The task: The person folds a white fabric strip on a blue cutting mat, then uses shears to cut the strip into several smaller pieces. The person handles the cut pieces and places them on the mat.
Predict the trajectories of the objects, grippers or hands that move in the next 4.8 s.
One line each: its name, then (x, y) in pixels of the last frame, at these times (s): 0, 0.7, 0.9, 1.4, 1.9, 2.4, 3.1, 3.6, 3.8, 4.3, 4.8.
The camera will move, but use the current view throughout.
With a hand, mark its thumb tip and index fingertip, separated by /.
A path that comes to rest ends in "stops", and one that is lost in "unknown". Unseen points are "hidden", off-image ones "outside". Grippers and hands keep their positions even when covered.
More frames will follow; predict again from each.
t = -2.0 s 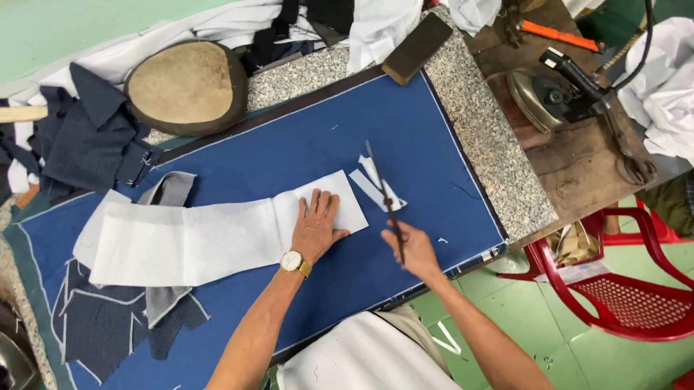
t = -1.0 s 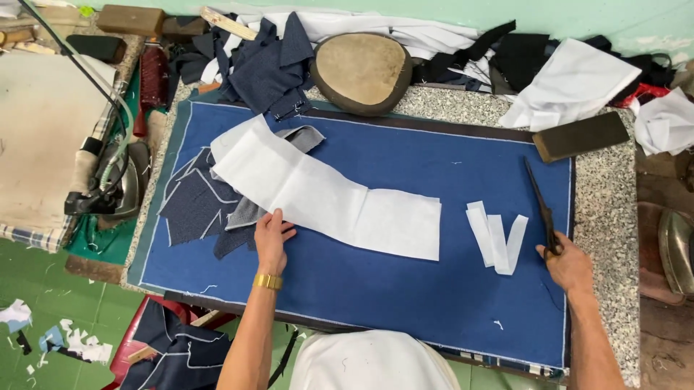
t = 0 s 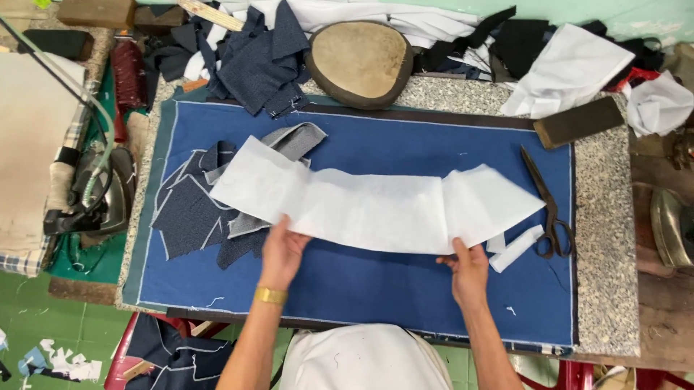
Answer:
large white fabric piece: (374, 211) (359, 219) (351, 225) (349, 226) (377, 228) (374, 234) (370, 201) (383, 165) (370, 148) outside hidden
left hand: (286, 215)/(293, 212) (337, 252)/(336, 242) (337, 251)/(334, 233) (326, 255)/(311, 244) (365, 264)/(380, 247) (358, 244)/(342, 233) (369, 204)/(381, 201) (373, 173)/(371, 165) (375, 161)/(379, 151) outside unknown
right hand: (455, 238)/(457, 231) (378, 254)/(375, 245) (351, 275)/(339, 254) (406, 246)/(424, 234) (414, 246)/(390, 229) (398, 248)/(393, 236) (365, 239)/(369, 212) (386, 204)/(388, 172) (380, 192)/(378, 159) (389, 201)/(401, 173) (462, 300)/(465, 287)

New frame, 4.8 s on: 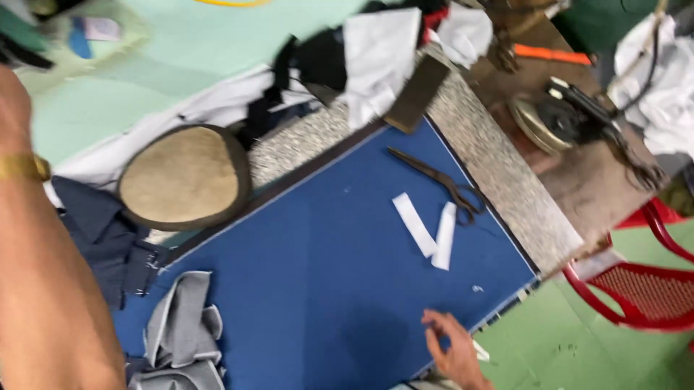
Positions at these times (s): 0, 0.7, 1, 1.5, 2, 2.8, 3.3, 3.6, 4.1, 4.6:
narrow white fabric strip: (445, 235) (445, 235) (445, 235) (441, 225) (430, 285) (436, 309) (433, 307) (436, 313) (436, 304) (439, 301)
narrow white fabric strip: (414, 224) (410, 219) (408, 223) (382, 266) stops
right hand: (430, 328)/(424, 314) (493, 234)/(488, 222) (476, 237)/(470, 228) (440, 258)/(450, 254) (460, 323)/(463, 318) (463, 344)/(446, 311) (459, 334)/(456, 324) (468, 326)/(463, 333) (469, 311)/(469, 312) (482, 287)/(478, 295)

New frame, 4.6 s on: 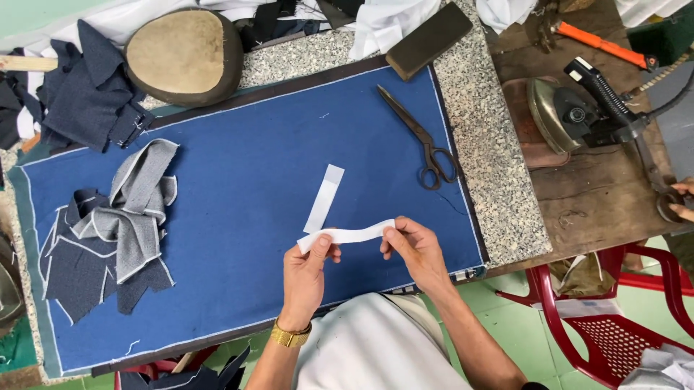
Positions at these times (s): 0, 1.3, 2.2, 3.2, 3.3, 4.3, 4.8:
dark tailor's shears: (422, 136) (422, 136) (375, 214) (347, 259) (346, 259) (406, 226) (423, 184)
narrow white fabric strip: (347, 235) (309, 244) (246, 228) (242, 224) (240, 223) (274, 132) (281, 112)
left hand: (327, 236)/(338, 235) (336, 233)/(339, 234) (270, 207)/(283, 204) (261, 205)/(272, 196) (260, 205)/(270, 195) (299, 129)/(309, 138) (332, 210)/(317, 197)
right hand: (387, 231)/(382, 238) (381, 214)/(375, 213) (398, 251)/(375, 231) (393, 283)/(352, 278) (393, 284)/(353, 280) (408, 254)/(400, 236) (419, 214)/(432, 198)

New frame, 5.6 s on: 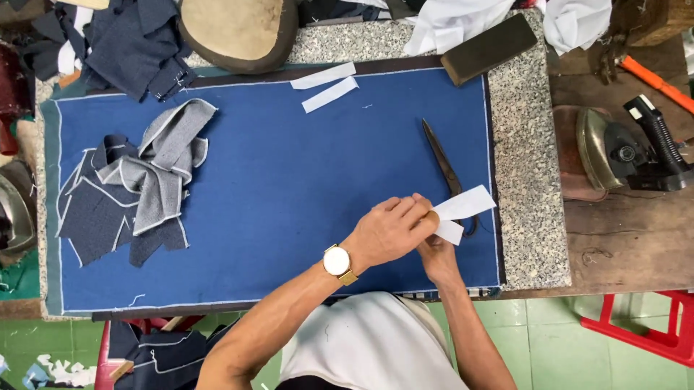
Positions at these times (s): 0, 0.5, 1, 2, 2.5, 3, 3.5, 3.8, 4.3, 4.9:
narrow white fabric strip: (460, 208) (466, 215) (401, 226) (387, 235) (381, 234) (372, 228) (371, 227) (363, 234) (369, 231) (361, 223)
left hand: (423, 213)/(424, 218) (433, 227)/(436, 228) (400, 222)/(384, 199) (370, 227)/(372, 231) (366, 226)/(367, 228) (353, 222)/(358, 224) (350, 221)/(356, 224) (392, 234)/(399, 243) (387, 234)/(387, 234) (377, 224)/(376, 226)
right hand: (408, 225)/(412, 212) (421, 234)/(416, 236) (427, 235)/(424, 245) (406, 250)/(406, 249) (406, 248)/(403, 241) (405, 244)/(397, 223) (400, 237)/(393, 233) (396, 237)/(388, 241) (402, 239)/(399, 227) (404, 246)/(400, 237)

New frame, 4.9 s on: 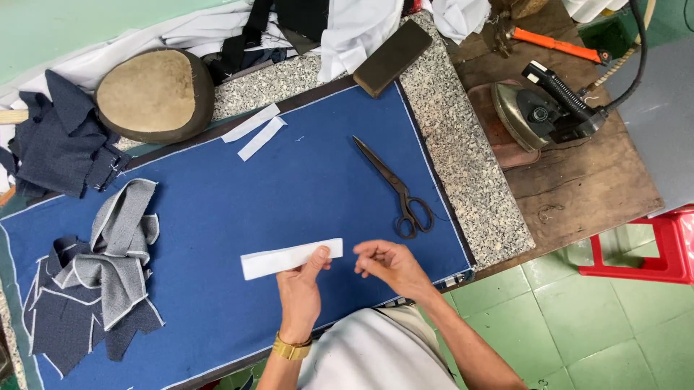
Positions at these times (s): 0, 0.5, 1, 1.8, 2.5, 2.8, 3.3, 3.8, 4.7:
dark tailor's shears: (399, 190) (399, 190) (399, 189) (347, 282) (343, 285) (340, 283) (363, 234) (363, 145) (372, 126)
narrow white fabric strip: (292, 258) (309, 260) (270, 250) (243, 246) (244, 248) (255, 247) (278, 241) (245, 124) (250, 112)
left hand: (325, 249)/(326, 251) (339, 255)/(340, 257) (295, 239)/(297, 237) (253, 230)/(260, 221) (253, 234)/(256, 223) (267, 235)/(267, 225) (296, 231)/(302, 232) (273, 135)/(281, 144) (298, 253)/(286, 231)
right hand: (361, 261)/(355, 253) (361, 253)/(356, 254) (407, 227)/(409, 215) (394, 311)/(352, 302) (383, 307)/(346, 306) (379, 301)/(341, 301) (368, 265)/(361, 246) (365, 176)/(374, 155) (376, 234)/(369, 224)

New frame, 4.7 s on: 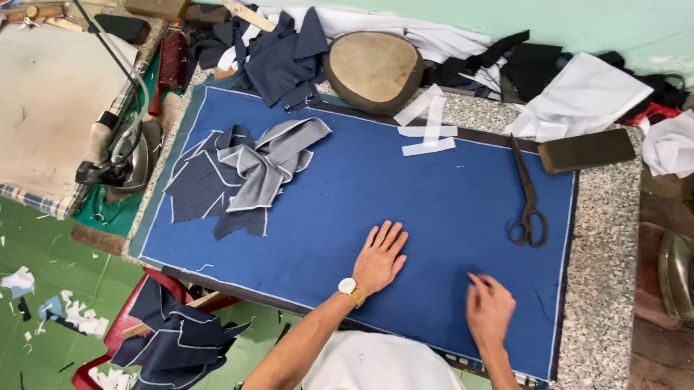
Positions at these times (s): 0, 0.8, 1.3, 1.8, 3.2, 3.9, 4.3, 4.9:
left hand: (406, 256)/(407, 233) (328, 238)/(331, 227) (336, 220)/(346, 213) (350, 247)/(359, 240) (341, 253)/(361, 248) stops
right hand: (476, 287)/(474, 274) (171, 318)/(165, 324) (384, 250)/(378, 252) (426, 238)/(429, 230) stops

